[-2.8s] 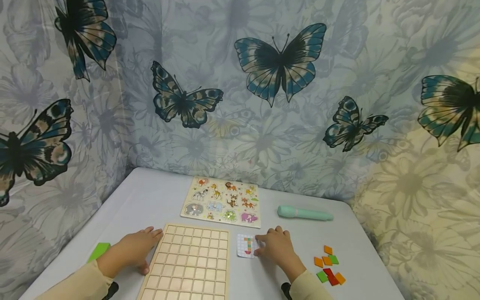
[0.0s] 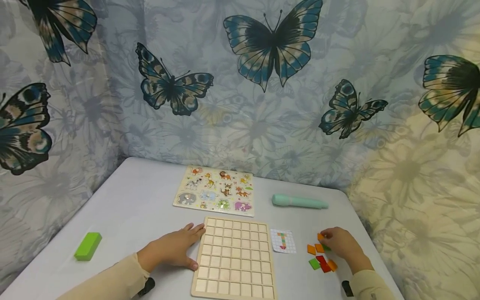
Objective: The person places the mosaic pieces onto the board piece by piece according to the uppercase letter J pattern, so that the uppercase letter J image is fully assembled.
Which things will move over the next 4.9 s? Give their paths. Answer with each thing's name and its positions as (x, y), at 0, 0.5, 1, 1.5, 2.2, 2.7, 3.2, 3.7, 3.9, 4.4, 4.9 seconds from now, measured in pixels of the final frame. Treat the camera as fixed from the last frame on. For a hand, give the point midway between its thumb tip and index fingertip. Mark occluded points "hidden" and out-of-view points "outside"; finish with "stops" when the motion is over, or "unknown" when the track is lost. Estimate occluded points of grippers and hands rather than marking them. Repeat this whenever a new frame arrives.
orange square tile: (320, 237) (320, 235) (244, 229) (228, 228) stops
orange square tile: (332, 265) (332, 265) (332, 265) (332, 265) (332, 265) (332, 265) (332, 265) (333, 266) (332, 265) (331, 259) (259, 234)
right hand: (328, 239) (326, 238) (251, 234) (235, 233) (235, 234) (294, 239) (339, 265) (344, 267) (342, 266) (340, 261) (269, 237)

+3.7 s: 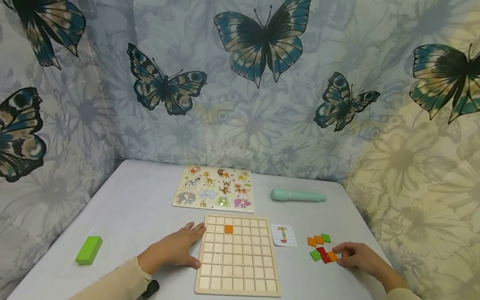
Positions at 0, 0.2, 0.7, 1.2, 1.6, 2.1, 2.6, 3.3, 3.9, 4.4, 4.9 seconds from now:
orange square tile: (332, 257) (332, 256) (330, 250) (258, 229) (245, 229) stops
green square tile: (326, 238) (326, 238) (326, 238) (326, 238) (326, 238) (326, 238) (326, 238) (323, 234) (247, 226) (237, 229) (236, 228)
right hand: (343, 258) (342, 257) (339, 251) (269, 232) (254, 233) (255, 231) (332, 234) (331, 236) (256, 229) (245, 232) (245, 230)

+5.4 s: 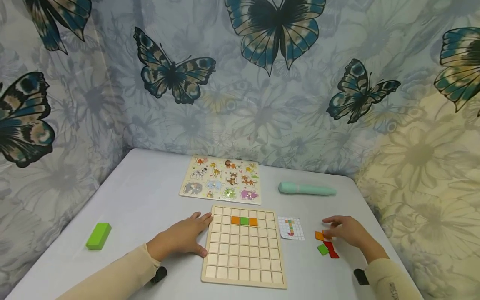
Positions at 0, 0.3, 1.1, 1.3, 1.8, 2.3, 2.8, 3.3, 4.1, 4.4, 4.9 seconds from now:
orange square tile: (326, 236) (326, 234) (286, 225) (257, 230) (246, 231) stops
green square tile: (323, 249) (323, 249) (323, 249) (323, 249) (323, 249) (323, 249) (323, 248) (322, 250) (251, 242) (246, 239) (244, 240)
right hand: (329, 228) (336, 235) (294, 228) (267, 231) (254, 234) (276, 233) (329, 247) (330, 251) (262, 246) (255, 244) (253, 242)

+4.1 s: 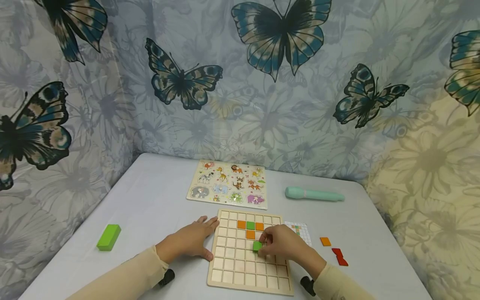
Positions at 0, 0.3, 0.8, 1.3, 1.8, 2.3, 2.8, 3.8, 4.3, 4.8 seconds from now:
orange square tile: (325, 241) (325, 241) (325, 241) (325, 241) (324, 241) (311, 237) (254, 256) (248, 254) stops
red quarter-circle tile: (343, 262) (343, 262) (343, 262) (343, 262) (343, 262) (343, 262) (343, 262) (343, 262) (343, 262) (329, 259)
right hand: (267, 250) (261, 248) (259, 246) (291, 233) (334, 242) (319, 241) (264, 259) (258, 260) unknown

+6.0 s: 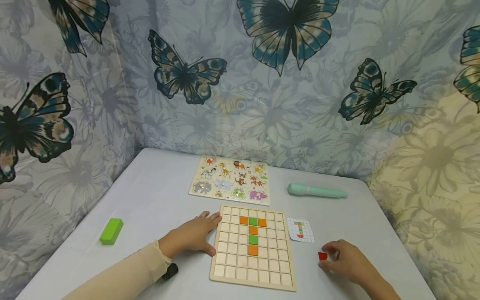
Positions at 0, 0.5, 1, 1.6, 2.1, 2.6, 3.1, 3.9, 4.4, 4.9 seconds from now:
red quarter-circle tile: (323, 256) (318, 255) (257, 262) (253, 262) (251, 262) (252, 261) (252, 261) (252, 261) (252, 261) hidden
red quarter-circle tile: (340, 249) (340, 249) (340, 249) (340, 249) (340, 249) (339, 248) (338, 246) (267, 252) (241, 260) hidden
right hand: (328, 259) (324, 262) (267, 268) (259, 269) (259, 265) unknown

